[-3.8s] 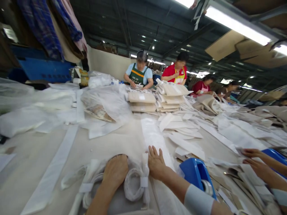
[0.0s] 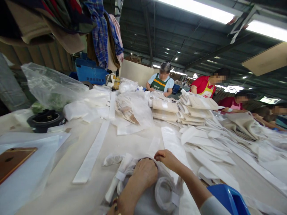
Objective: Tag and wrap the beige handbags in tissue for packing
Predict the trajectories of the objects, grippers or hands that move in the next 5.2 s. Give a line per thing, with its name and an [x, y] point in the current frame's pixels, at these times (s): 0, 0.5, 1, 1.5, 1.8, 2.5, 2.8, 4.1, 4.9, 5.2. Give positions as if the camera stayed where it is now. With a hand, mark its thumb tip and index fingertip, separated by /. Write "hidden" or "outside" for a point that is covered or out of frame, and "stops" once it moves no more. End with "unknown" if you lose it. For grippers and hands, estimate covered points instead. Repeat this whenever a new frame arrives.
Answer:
beige handbag: [147, 207] [147, 207] [147, 207] [147, 207] [147, 207] [147, 207] [147, 207] [147, 207] [149, 208] outside
white tissue strip: [154, 147] [156, 163] [151, 162] [147, 160] [149, 157] [153, 176] outside outside outside outside
left hand: [152, 168]/[154, 170] [151, 158]/[155, 156] [148, 149]/[151, 156] [146, 146]/[148, 154] [151, 146]/[150, 157] [156, 171]/[153, 166] outside outside outside outside
right hand: [158, 157]/[154, 161] [160, 164]/[155, 163] [157, 166]/[148, 158] [156, 155]/[147, 155] [157, 147]/[154, 137] outside outside unknown

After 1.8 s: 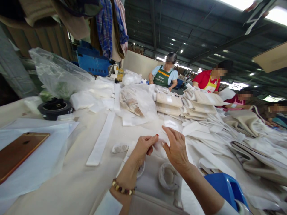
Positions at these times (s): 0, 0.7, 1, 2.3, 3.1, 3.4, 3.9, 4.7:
beige handbag: [150, 198] [150, 198] [150, 198] [150, 198] [155, 189] [144, 200] stops
white tissue strip: [158, 143] [165, 159] outside outside outside outside outside [155, 211]
left hand: [159, 135]/[157, 145] [165, 156]/[162, 152] outside outside outside outside outside outside
right hand: [165, 136]/[161, 126] outside/[142, 204] outside/[143, 212] outside outside outside outside [151, 156]/[148, 159]

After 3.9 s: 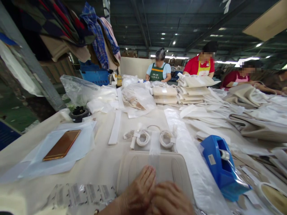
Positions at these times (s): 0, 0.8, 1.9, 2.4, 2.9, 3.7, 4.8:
white tissue strip: [155, 156] [151, 148] [151, 148] [151, 148] [151, 148] [154, 156] [155, 156]
left hand: [151, 195]/[157, 181] [155, 179]/[157, 176] unknown
right hand: [154, 205]/[149, 201] [152, 133]/[151, 136] [150, 134]/[149, 132] [151, 130]/[150, 133] [153, 134]/[150, 136] [161, 190]/[151, 169] [157, 196]/[148, 196]

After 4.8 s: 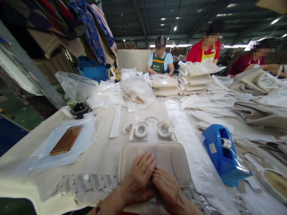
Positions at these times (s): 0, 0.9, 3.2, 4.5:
white tissue strip: [152, 146] [152, 171] [153, 157] [153, 155]
left hand: [153, 184]/[157, 164] [153, 187]/[156, 167] [150, 173]/[156, 155] [147, 171]/[154, 157]
right hand: [157, 183]/[148, 184] outside outside [155, 153]/[155, 160]

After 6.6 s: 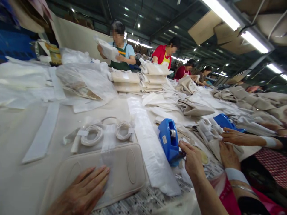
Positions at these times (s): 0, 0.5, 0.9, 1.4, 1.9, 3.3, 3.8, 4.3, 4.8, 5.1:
piece of clear tape: hidden [181, 160] [149, 159] [106, 158] [107, 162] hidden hidden hidden hidden hidden
piece of clear tape: hidden hidden hidden hidden hidden hidden hidden [181, 161] [140, 188] [102, 161]
right hand: [181, 143]/[179, 147] [182, 167]/[179, 171] unknown

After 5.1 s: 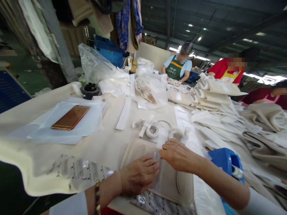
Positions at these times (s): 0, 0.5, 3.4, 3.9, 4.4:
paper hang tag set: hidden hidden [254, 174] outside outside
right hand: [163, 156]/[164, 160] [158, 151]/[159, 146] [269, 168]/[266, 168] outside outside

